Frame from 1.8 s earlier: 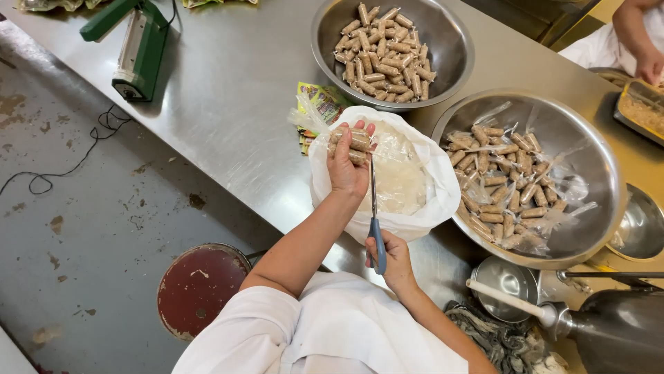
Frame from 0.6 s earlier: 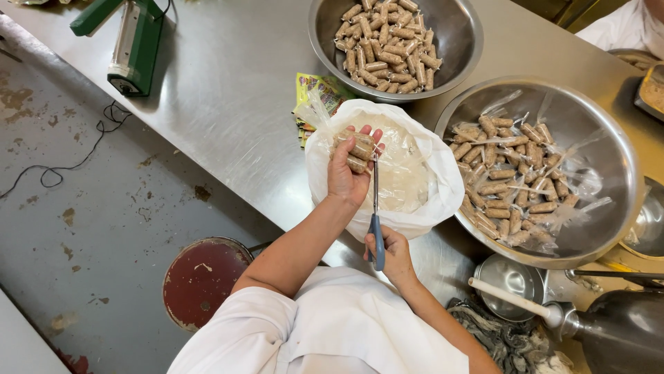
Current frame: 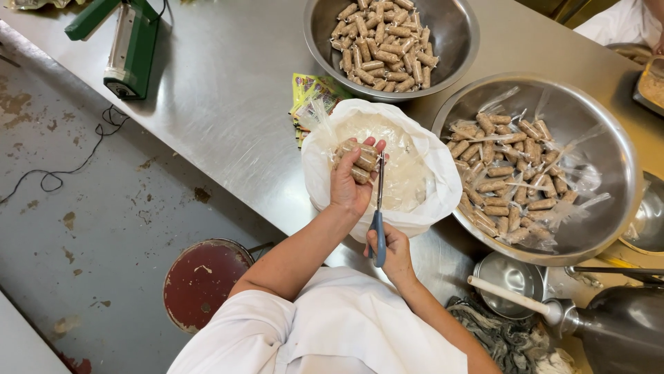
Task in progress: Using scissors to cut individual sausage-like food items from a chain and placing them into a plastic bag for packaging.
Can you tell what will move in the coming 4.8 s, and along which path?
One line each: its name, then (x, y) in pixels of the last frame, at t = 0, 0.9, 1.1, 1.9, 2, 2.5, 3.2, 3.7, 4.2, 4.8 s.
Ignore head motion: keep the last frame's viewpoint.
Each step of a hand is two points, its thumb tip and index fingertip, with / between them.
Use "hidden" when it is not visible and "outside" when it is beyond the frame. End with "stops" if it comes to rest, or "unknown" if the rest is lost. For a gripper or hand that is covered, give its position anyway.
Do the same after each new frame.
blue-handled scissors: (379, 214) (385, 220) (385, 218) (386, 218) (386, 218) (385, 220) (389, 225) (386, 220) (395, 237) (450, 296)
bunch of plastic-wrapped sausages: (359, 159) (360, 157) (362, 164) (363, 175) (363, 175) (361, 173) (359, 172) (359, 180) (378, 78) hidden
left hand: (359, 149)/(354, 140) (364, 174)/(373, 143) (358, 180)/(373, 152) (357, 188)/(371, 163) (358, 189)/(370, 163) (358, 189)/(367, 162) (352, 187)/(367, 159) (355, 196)/(370, 171) (368, 101)/(380, 48) (496, 202)/(492, 203)
right hand: (367, 227)/(367, 243) (375, 248)/(391, 253) (374, 246)/(389, 255) (375, 243)/(393, 251) (375, 242)/(392, 253) (374, 244)/(387, 259) (378, 249)/(393, 261) (375, 245)/(389, 257) (390, 262)/(401, 273) (439, 318)/(446, 332)

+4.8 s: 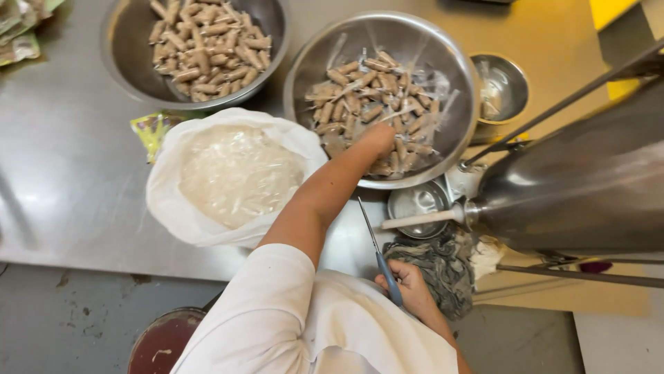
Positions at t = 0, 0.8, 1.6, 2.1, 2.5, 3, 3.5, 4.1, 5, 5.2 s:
blue-handled scissors: (378, 252) (385, 244) (384, 243) (390, 230) (335, 214) (258, 239) (258, 230) (255, 234) (259, 224) (264, 222)
bunch of plastic-wrapped sausages: hidden hidden (387, 147) (377, 138) (241, 80) (192, 178) (202, 178) (187, 183) (210, 185) (211, 186)
left hand: (388, 144)/(387, 145) (376, 130)/(367, 124) (385, 144)/(386, 144) (370, 146)/(378, 139) (259, 75)/(250, 49) (182, 167)/(183, 154) (183, 172)/(193, 157) (180, 177)/(177, 163) (210, 178)/(194, 175) (208, 177)/(196, 173)
right hand: (377, 276)/(387, 285) (384, 266)/(392, 272) (382, 263)/(391, 270) (390, 254)/(390, 263) (338, 252)/(331, 250) (262, 262)/(275, 269) (256, 254)/(272, 265) (265, 254)/(274, 276) (264, 241)/(272, 264) (268, 240)/(279, 260)

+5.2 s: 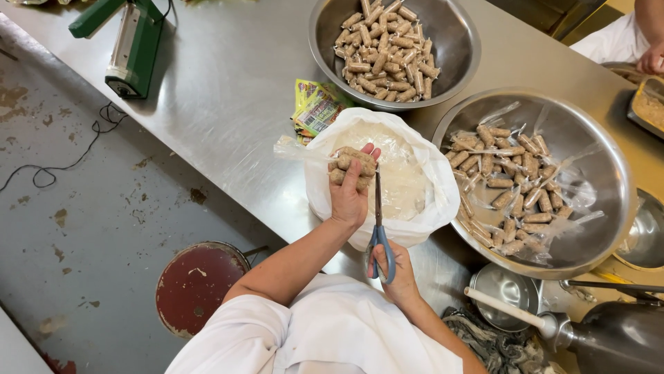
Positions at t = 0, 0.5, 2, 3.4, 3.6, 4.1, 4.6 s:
blue-handled scissors: (379, 223) (386, 225) (399, 200) (371, 225) (370, 222) (370, 216) (387, 208)
bunch of plastic-wrapped sausages: (353, 168) (356, 164) (371, 177) (350, 161) (348, 157) (352, 167) (344, 165)
left hand: (356, 160)/(347, 151) (342, 149)/(369, 150) (384, 181)/(386, 159) (339, 149)/(351, 140) (336, 145)/(348, 136) (344, 156)/(354, 144) (335, 153)/(349, 143)
right hand: (376, 241)/(371, 263) (375, 250)/(401, 254) (389, 222)/(396, 238) (366, 243)/(365, 264) (365, 240)/(364, 261) (364, 230)/(360, 249) (375, 224)/(367, 243)

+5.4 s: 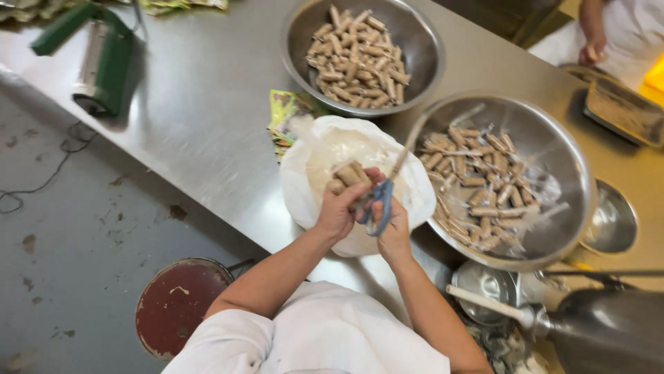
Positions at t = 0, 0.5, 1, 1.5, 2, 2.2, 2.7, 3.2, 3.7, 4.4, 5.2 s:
blue-handled scissors: (389, 181) (371, 241) (373, 239) (368, 238) (363, 247) (368, 247) (369, 241) (367, 256) (395, 267) (408, 266) (362, 275)
bunch of plastic-wrapped sausages: (351, 181) (339, 161) (348, 179) (339, 184) (323, 177) (329, 179) (337, 189) (370, 244) (396, 258) (406, 258) (358, 264)
grey cleaning rag: (492, 344) (492, 344) (492, 344) (492, 344) (492, 344) (492, 344) (492, 344) (492, 344) (482, 358) outside outside
left hand: (369, 185)/(372, 174) (349, 181)/(348, 149) (346, 198)/(353, 173) (334, 201)/(339, 179) (325, 199)/(331, 166) (330, 200)/(338, 169) (337, 211)/(346, 182) (375, 264)/(394, 240) (396, 275)/(400, 270) (406, 271)/(423, 256) (368, 280)/(379, 261)
right hand: (375, 201)/(366, 209) (357, 269)/(367, 265) (366, 264)/(371, 272) (365, 259)/(374, 270) (355, 272)/(366, 279) (362, 270)/(369, 276) (361, 267)/(373, 275) (353, 278)/(365, 276) (446, 336)/(459, 342) outside/(545, 372) outside

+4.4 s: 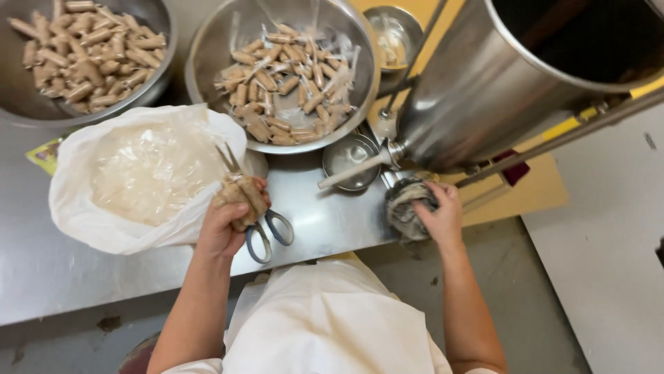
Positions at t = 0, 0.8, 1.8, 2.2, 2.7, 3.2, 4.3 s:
blue-handled scissors: (249, 203) (209, 245) (135, 306) (136, 312) (24, 285) (101, 240) (25, 270)
bunch of plastic-wrapped sausages: (241, 198) (197, 239) (111, 305) (116, 310) (0, 279) (96, 222) (19, 250)
grey cleaning rag: (411, 208) (404, 214) (282, 231) (283, 231) (257, 251) (185, 261) (249, 235)
left hand: (246, 209)/(257, 184) (212, 245)/(216, 221) (124, 299)/(113, 277) (123, 304)/(120, 288) (8, 279)/(18, 263) (104, 226)/(110, 212) (32, 258)/(47, 230)
right hand: (416, 203)/(426, 182) (421, 201)/(427, 194) (303, 260)/(278, 214) (308, 259)/(279, 224) (289, 248)/(262, 240) (219, 270)/(187, 258) (267, 237)/(260, 218)

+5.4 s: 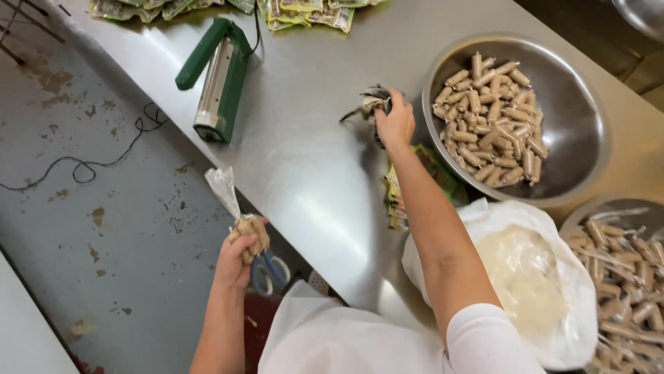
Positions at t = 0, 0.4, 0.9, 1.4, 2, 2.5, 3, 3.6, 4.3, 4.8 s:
blue-handled scissors: (256, 249) (257, 226) (301, 181) (422, 215) (572, 331) (565, 304) (530, 350) (502, 354) (490, 336) (489, 337)
bunch of plastic-wrapped sausages: (249, 235) (251, 212) (295, 170) (415, 194) (501, 266) (509, 284) (503, 261) (492, 277) (484, 279) (481, 280)
grey cleaning rag: (376, 107) (391, 111) (402, 113) stops
left hand: (257, 236)/(261, 221) (258, 213)/(261, 198) (295, 166)/(309, 160) (418, 192)/(431, 177) (504, 265)/(521, 244) (527, 293)/(531, 265) (517, 292)/(517, 258) (485, 294)/(507, 266) (473, 296)/(495, 267) (470, 297)/(492, 268)
right hand: (378, 110)/(388, 92) (361, 126)/(363, 110) (359, 111)/(363, 103) (432, 253)/(441, 245) (544, 361)/(543, 350) (516, 323)/(514, 315) outside/(503, 373) outside (475, 362)/outside (472, 361)/outside

